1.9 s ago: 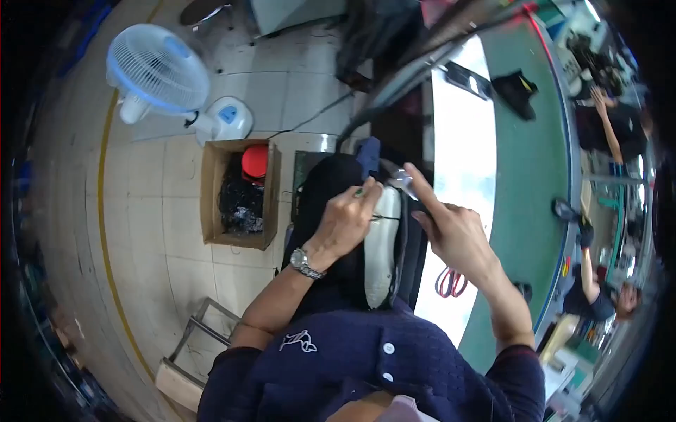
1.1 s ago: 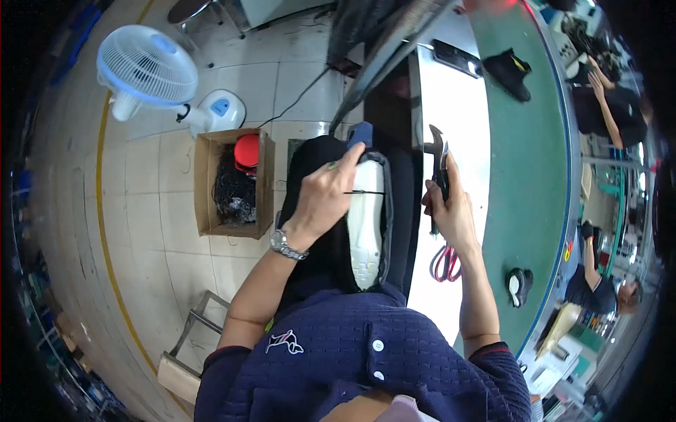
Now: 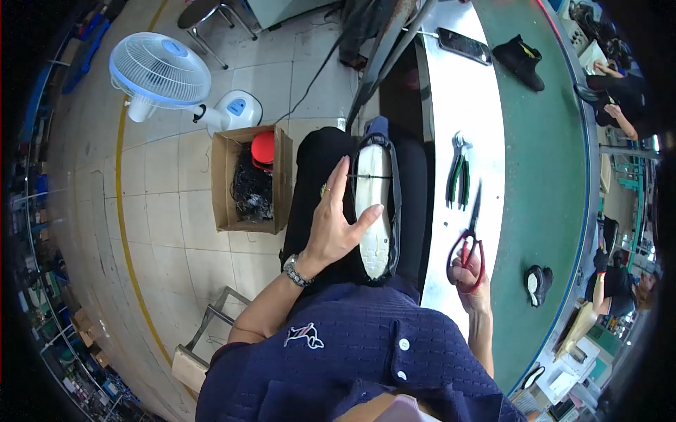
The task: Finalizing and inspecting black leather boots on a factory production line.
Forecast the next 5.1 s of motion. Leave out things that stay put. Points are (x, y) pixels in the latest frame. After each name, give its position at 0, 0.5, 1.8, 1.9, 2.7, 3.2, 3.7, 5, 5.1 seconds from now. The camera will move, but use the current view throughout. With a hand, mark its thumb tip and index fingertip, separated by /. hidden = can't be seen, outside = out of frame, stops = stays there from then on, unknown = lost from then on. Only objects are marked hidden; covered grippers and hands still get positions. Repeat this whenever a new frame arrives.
black leather boot with white insole: (375, 211) (374, 205) (381, 218) (381, 218) (389, 207) (421, 152) (428, 157) (414, 158) (413, 157)
green-handled lasting pliers: (458, 170) (458, 170) (458, 170) (458, 170) (464, 163) (506, 217) (516, 188) (534, 185) (534, 177)
red-handled scissors: (470, 238) (398, 237) (472, 242) (472, 242) (495, 237) stops
short black string: (371, 176) (371, 176) (315, 182) (296, 178) hidden hidden hidden hidden hidden
left hand: (378, 209)/(344, 158) (367, 200)/(346, 169) (320, 193)/(320, 186) (293, 184)/(292, 175) (419, 234)/(427, 203) (440, 144)/(439, 126) (451, 152)/(450, 122) (447, 189)/(469, 154) (447, 189)/(468, 155)
right hand: (456, 268)/(456, 255) (419, 246)/(393, 272) (469, 257)/(480, 248) (469, 255)/(482, 245) (450, 169)/(468, 153) (481, 208)/(480, 193) (485, 189)/(490, 164) (499, 197)/(502, 172) (498, 190)/(505, 164)

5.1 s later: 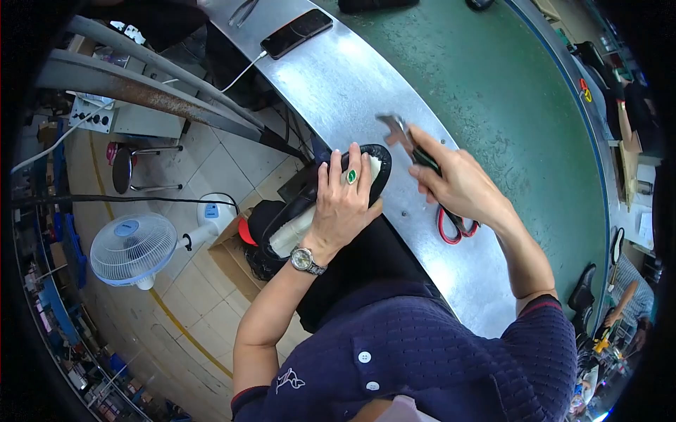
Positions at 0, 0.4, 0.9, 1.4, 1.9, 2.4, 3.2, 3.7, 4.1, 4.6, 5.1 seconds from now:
black leather boot with white insole: (320, 202) (319, 203) (321, 201) (319, 206) (331, 200) (326, 205) (330, 202) (325, 200) (326, 197) (333, 194) (333, 193)
green-handled lasting pliers: (420, 158) (393, 155) (398, 184) (416, 187) (380, 227) (328, 266) (326, 290) (220, 360) (195, 378) (185, 369) (170, 384)
left hand: (376, 198)/(366, 155) (375, 196)/(364, 157) (376, 196)/(366, 157) (374, 202)/(353, 159) (332, 180)/(325, 169) (349, 218)/(306, 167) (351, 216)/(329, 185) (350, 211)/(329, 185) stops
right hand: (416, 173)/(408, 132) (401, 171)/(397, 116) (397, 183)/(396, 131) (403, 176)/(391, 129) (393, 220)/(383, 177) (379, 211)/(358, 171) (398, 215)/(368, 180) (376, 198)/(354, 150) (375, 179)/(371, 125) (378, 198)/(354, 153) (371, 202)/(344, 158)

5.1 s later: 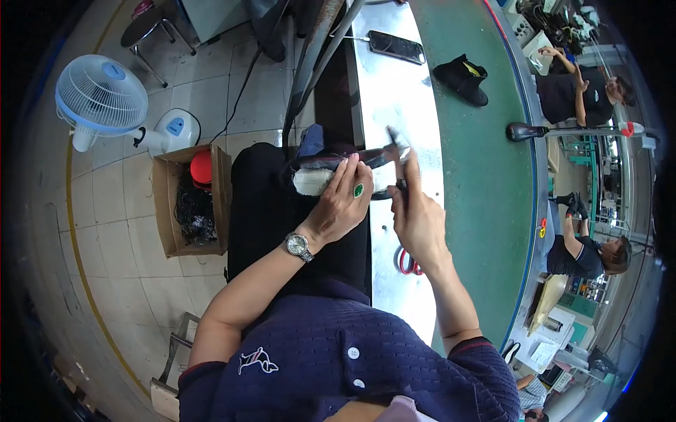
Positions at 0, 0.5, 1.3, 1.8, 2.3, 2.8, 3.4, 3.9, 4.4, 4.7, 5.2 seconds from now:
black leather boot with white insole: (351, 174) (350, 177) (352, 174) (354, 174) (341, 201) (289, 219) (300, 220) (301, 221) (300, 224) (296, 223) (292, 222)
green-handled lasting pliers: (402, 177) (402, 174) (359, 187) (346, 180) (388, 191) (339, 241) (319, 245) (321, 252) (308, 183) (314, 177) (307, 186)
left hand: (362, 194)/(370, 166) (335, 189)/(346, 159) (338, 194)/(340, 168) (318, 201)/(303, 134) (323, 233)/(273, 160) (268, 219)/(259, 231) (280, 240)/(273, 230) (281, 200)/(295, 186) (293, 201)/(295, 178) stops
right hand: (390, 197)/(402, 151) (391, 195)/(408, 144) (362, 198)/(370, 147) (345, 197)/(357, 144) (386, 206)/(388, 168) (338, 259)/(332, 218) (329, 264)/(298, 225) (334, 265)/(299, 231) (321, 190)/(284, 153) (318, 187)/(287, 147) (322, 204)/(289, 167)

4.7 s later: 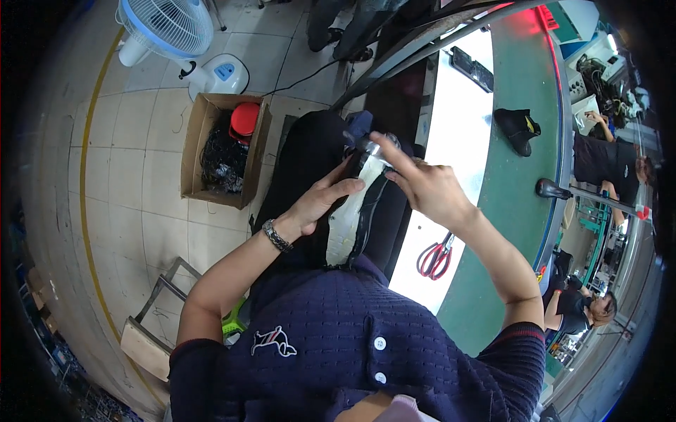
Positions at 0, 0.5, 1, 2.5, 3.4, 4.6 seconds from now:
black leather boot with white insole: (354, 203) (349, 201) (353, 200) (352, 198) (356, 195) (377, 183)
green-handled lasting pliers: (393, 167) (382, 173) (376, 195) (365, 208) (356, 234) (427, 234)
left hand: (362, 183)/(359, 160) (357, 183)/(357, 163) (357, 204)/(353, 165) (344, 217)/(336, 176) (343, 246)/(330, 181) (366, 235)/(362, 149)
right hand: (391, 177)/(379, 132) (388, 193)/(372, 150) (378, 206)/(362, 163) (373, 224)/(347, 188) (363, 246)/(324, 226) (420, 234)/(420, 220)

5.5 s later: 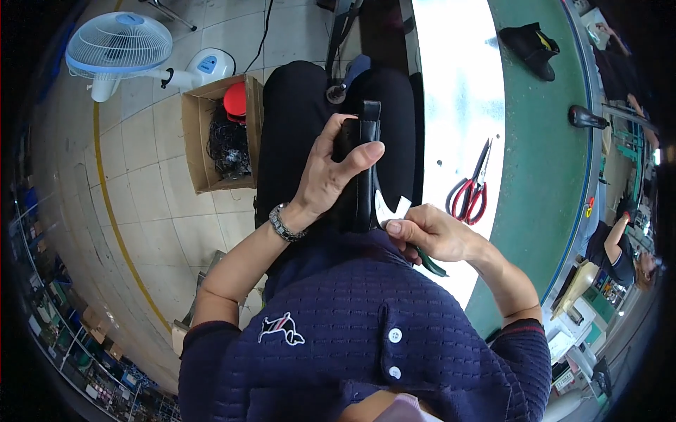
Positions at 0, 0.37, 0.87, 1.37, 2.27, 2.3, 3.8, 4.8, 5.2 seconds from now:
black leather boot with white insole: (359, 174) (358, 178) (354, 170) (359, 184) (352, 162) (350, 161) (354, 195) (444, 163) (448, 152)
green-handled lasting pliers: (407, 232) (405, 217) (406, 228) (419, 226) (406, 234) (405, 235) (411, 248) (487, 171) (505, 150)
left hand: (380, 151)/(364, 134) (381, 151)/(363, 139) (367, 140)/(356, 133) (381, 157)/(362, 145) (363, 121)/(357, 124) (360, 118)/(356, 122) (324, 107)/(368, 148) (530, 168)/(526, 107) (481, 130)/(473, 51)
right hand: (385, 225)/(405, 254) (378, 232)/(404, 248) (382, 214)/(401, 247) (386, 220)/(424, 250) (370, 232)/(395, 244) (369, 233)/(388, 240) (389, 248)/(399, 232) (417, 236)/(421, 210) (420, 242)/(425, 215)

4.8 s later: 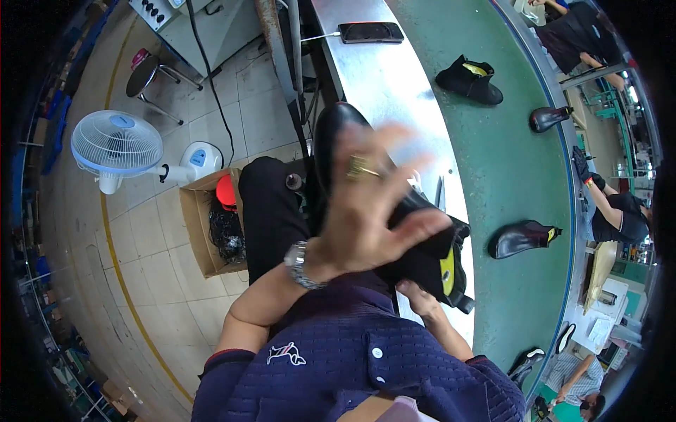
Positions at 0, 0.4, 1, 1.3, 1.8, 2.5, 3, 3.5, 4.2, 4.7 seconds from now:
black leather boot with white insole: (396, 216) (384, 208) (380, 205) (387, 203) (391, 196) (375, 236) (281, 222) (291, 216) (291, 211) (289, 220)
green-handled lasting pliers: (392, 221) (413, 194) (413, 194) (413, 194) (413, 194) (413, 194) (414, 194) (394, 198) (270, 216) (214, 216)
left hand: (429, 204)/(410, 151) (371, 191)/(361, 120) (372, 158)/(358, 121) (359, 166)/(356, 115) (376, 167)/(362, 115) (305, 278)/(333, 226) (281, 267)/(267, 218) (298, 268)/(292, 227) (311, 265)/(308, 247) (296, 264)/(310, 241)
right hand: (386, 287)/(386, 263) (395, 291)/(395, 266) (400, 287)/(402, 262) (397, 284)/(399, 259) (392, 272)/(398, 248) (421, 244)/(389, 226) (416, 207)/(429, 183) (424, 172)/(402, 143) (297, 159)/(292, 200) (261, 228)/(235, 193)

